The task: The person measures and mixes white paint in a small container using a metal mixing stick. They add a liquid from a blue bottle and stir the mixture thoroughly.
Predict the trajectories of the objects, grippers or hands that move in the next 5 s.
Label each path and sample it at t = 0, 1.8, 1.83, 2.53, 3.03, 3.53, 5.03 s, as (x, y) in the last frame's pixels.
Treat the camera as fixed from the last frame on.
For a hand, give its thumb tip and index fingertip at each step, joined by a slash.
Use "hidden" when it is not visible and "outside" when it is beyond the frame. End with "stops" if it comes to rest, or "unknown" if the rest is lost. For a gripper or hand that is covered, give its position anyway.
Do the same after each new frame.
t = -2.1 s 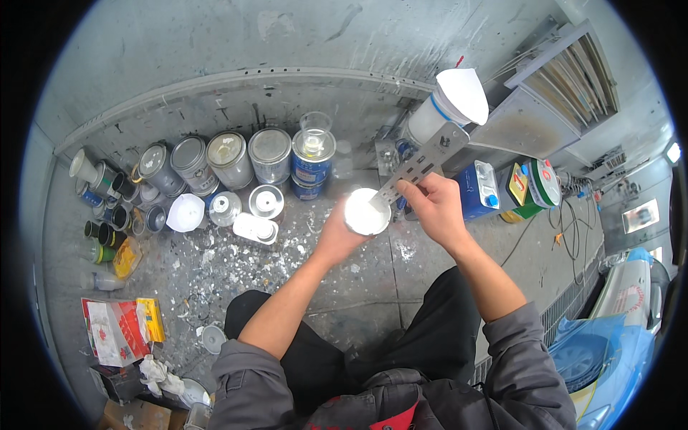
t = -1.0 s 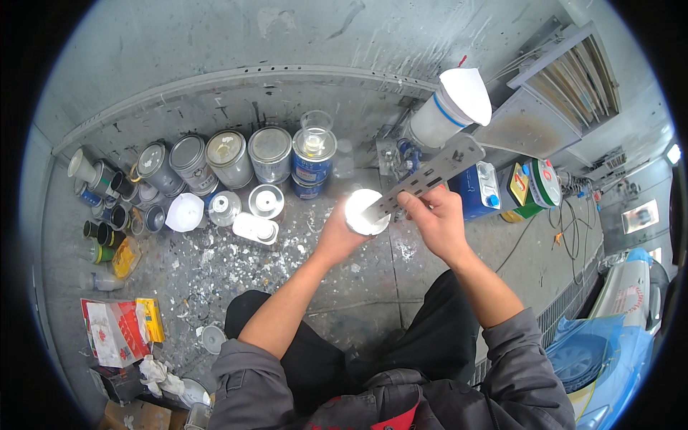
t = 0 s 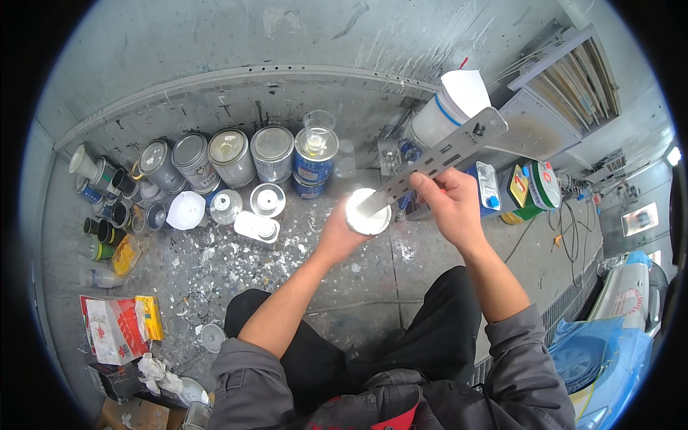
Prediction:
slotted metal mixing stick: (433, 162) (427, 156) (426, 156) (426, 162) (414, 181) (420, 154) (424, 157)
right hand: (412, 179)/(411, 179) (408, 176)/(407, 174) (408, 175)/(407, 174) (405, 180)/(406, 182) (392, 202)/(391, 197) (402, 177)/(406, 179) (404, 175)/(403, 177)

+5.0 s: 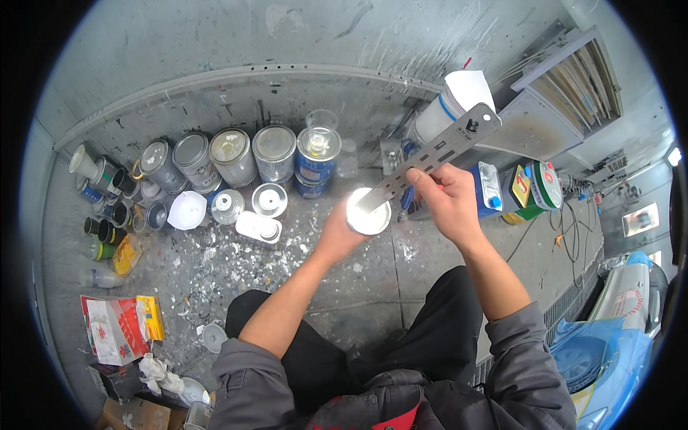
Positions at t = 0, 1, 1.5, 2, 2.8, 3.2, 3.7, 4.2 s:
slotted metal mixing stick: (430, 158) (427, 163) (429, 164) (418, 175) (421, 174) (430, 161) (431, 166) (426, 170)
right hand: (409, 176)/(408, 178) (407, 182)/(413, 189) (408, 183)/(407, 182) (394, 196)/(398, 201) (399, 194)/(401, 197) (411, 177)/(410, 179) (411, 182)/(410, 189) (406, 186)/(405, 192)

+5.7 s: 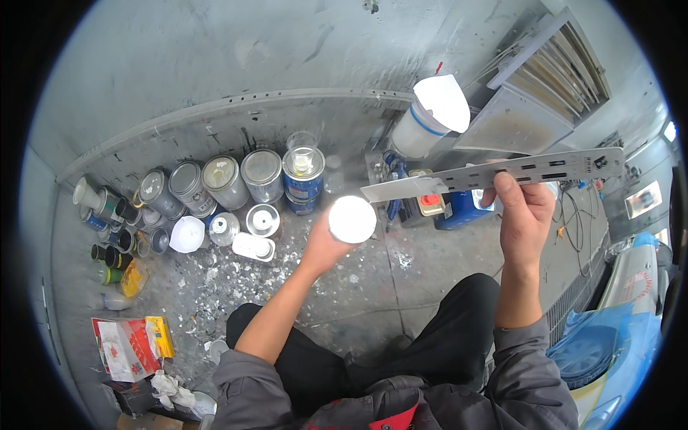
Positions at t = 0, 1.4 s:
small cup of white paint: (351, 220) (418, 85)
slotted metal mixing stick: (495, 175) (575, 131)
left hand: (361, 241)/(344, 203) (439, 111)/(426, 76)
right hand: (500, 179)/(489, 165) (579, 133)/(568, 120)

